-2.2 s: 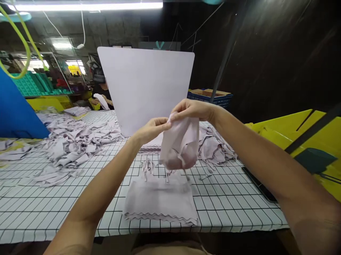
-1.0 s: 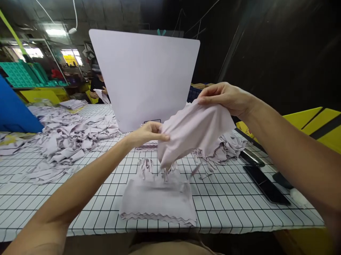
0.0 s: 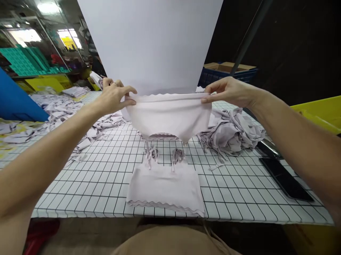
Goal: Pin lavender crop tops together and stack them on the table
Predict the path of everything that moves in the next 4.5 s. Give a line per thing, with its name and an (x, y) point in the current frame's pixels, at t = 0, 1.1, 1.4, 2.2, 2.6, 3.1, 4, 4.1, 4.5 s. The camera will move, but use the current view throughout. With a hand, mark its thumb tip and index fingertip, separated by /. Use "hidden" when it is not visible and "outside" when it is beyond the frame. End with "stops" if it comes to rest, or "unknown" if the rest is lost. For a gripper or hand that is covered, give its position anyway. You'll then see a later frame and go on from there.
lavender crop top with scalloped hem: (167, 115) (167, 183) (165, 183) (163, 181) (165, 188) stops
left hand: (136, 99)/(133, 98) (144, 199)/(152, 184) (140, 167)/(143, 163) (151, 155)/(153, 156) (155, 162)/(160, 163) (156, 175)/(155, 173) (156, 174)/(155, 175) (155, 172)/(154, 174) (154, 176)/(150, 172)
right hand: (202, 99)/(208, 98) (197, 220)/(191, 188) (183, 163)/(175, 155) (163, 151)/(166, 156) (157, 173)/(158, 175) (156, 166)/(159, 172) (157, 170)/(152, 161) (155, 172)/(150, 170) (157, 166)/(154, 166)

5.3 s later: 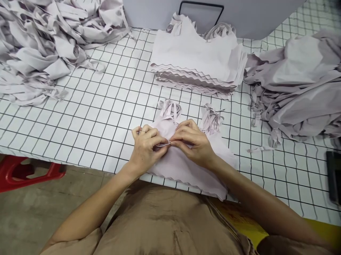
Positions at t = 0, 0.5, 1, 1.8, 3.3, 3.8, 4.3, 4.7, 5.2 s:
lavender crop top with scalloped hem: (184, 163) (183, 164) (183, 164) (183, 165) (183, 167) (187, 162) (183, 156) (184, 159) (200, 163)
left hand: (169, 142)/(167, 145) (168, 142)/(167, 145) (168, 142)/(168, 145) (167, 141)/(168, 143) (167, 142)/(167, 147) (169, 145)/(166, 146) (172, 165)/(174, 139) (192, 132)/(200, 118) (245, 128)/(234, 121)
right hand: (170, 141)/(169, 144) (169, 141)/(169, 144) (171, 140)/(169, 145) (171, 141)/(168, 144) (173, 140)/(172, 150) (164, 111)/(173, 120) (186, 179)/(187, 149) (222, 104)/(221, 110) (257, 93)/(250, 99)

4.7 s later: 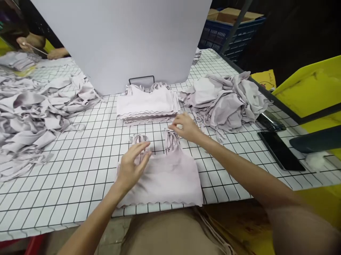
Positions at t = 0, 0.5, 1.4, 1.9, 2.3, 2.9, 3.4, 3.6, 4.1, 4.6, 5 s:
lavender crop top with scalloped hem: (161, 178) (165, 175) (166, 182) (165, 184) (163, 185) (164, 188) (162, 185) (161, 181) (158, 178) stops
left hand: (150, 154)/(152, 143) (182, 140)/(178, 136) (192, 148)/(191, 151) (192, 150)/(196, 150) (189, 168)/(186, 152) (187, 175)/(186, 174) (181, 167)/(177, 168) (177, 165)/(174, 165) (172, 169)/(170, 168) (171, 168)/(169, 171) (171, 168)/(170, 171)
right hand: (170, 128)/(172, 131) (173, 120)/(176, 123) (200, 142)/(204, 147) (187, 165)/(189, 166) (185, 157)/(185, 156) (183, 173)/(177, 169) (179, 168)/(177, 169) (180, 162)/(180, 164) (174, 162)/(175, 165) (171, 165)/(172, 169) (173, 165)/(173, 170)

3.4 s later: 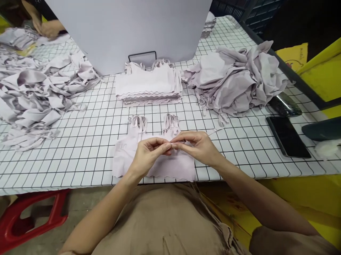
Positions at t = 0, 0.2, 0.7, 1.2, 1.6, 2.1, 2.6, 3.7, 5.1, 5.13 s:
lavender crop top with scalloped hem: (153, 159) (154, 156) (152, 154) (149, 153) (149, 153) (149, 153) (153, 151) (150, 171) stops
lavender crop top with scalloped hem: hidden hidden hidden hidden hidden hidden hidden (280, 45) (146, 56) (146, 56)
left hand: (173, 144)/(170, 146) (171, 143)/(169, 143) (168, 149)/(165, 148) (167, 147)/(165, 150) (167, 148)/(165, 151) (168, 148)/(165, 149) (164, 150)/(163, 139) (142, 128)/(144, 119) outside/(131, 40) outside/(130, 34)
right hand: (171, 145)/(169, 146) (174, 140)/(173, 142) (169, 141)/(170, 144) (166, 144)/(167, 148) (168, 144)/(168, 149) (170, 139)/(175, 143) (171, 111)/(170, 112) outside outside/(145, 14) outside/(147, 13)

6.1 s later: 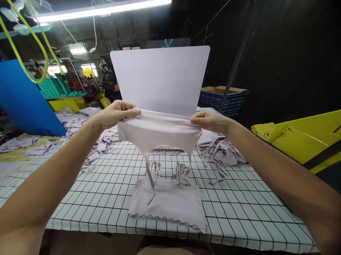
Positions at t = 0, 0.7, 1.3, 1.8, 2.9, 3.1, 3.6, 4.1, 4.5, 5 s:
lavender crop top with scalloped hem: (160, 132) (166, 123) (168, 190) (168, 202) (166, 198) (168, 199) (169, 203) (171, 207) stops
left hand: (142, 111)/(137, 115) (141, 117)/(136, 115) (135, 192)/(142, 192) (141, 169)/(143, 169) (148, 166)/(147, 173) (151, 166)/(150, 171) (153, 174)/(152, 174) (154, 188)/(151, 185) (154, 186)/(153, 187) (153, 185)/(153, 189)
right hand: (189, 122)/(192, 129) (193, 122)/(196, 117) (200, 198)/(197, 202) (178, 172)/(173, 169) (150, 164)/(145, 159) (150, 166)/(149, 169) (156, 170)/(154, 172) (155, 177)/(155, 181) (155, 182)/(154, 185) (154, 182)/(152, 184)

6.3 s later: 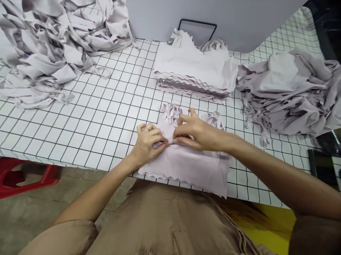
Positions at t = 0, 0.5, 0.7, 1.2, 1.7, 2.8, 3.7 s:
lavender crop top with scalloped hem: (184, 163) (184, 159) (183, 159) (183, 159) (192, 160) (198, 166) (210, 172)
left hand: (170, 142)/(167, 144) (168, 143)/(163, 138) (171, 154)/(178, 135) (190, 142)/(195, 123) (248, 131)/(232, 130) (255, 151)/(237, 155) outside/(325, 83)
right hand: (174, 138)/(177, 142) (172, 102)/(169, 105) (187, 137)/(182, 116) (243, 123)/(233, 123) (248, 112)/(243, 115) (264, 129)/(257, 134) (293, 100)/(259, 99)

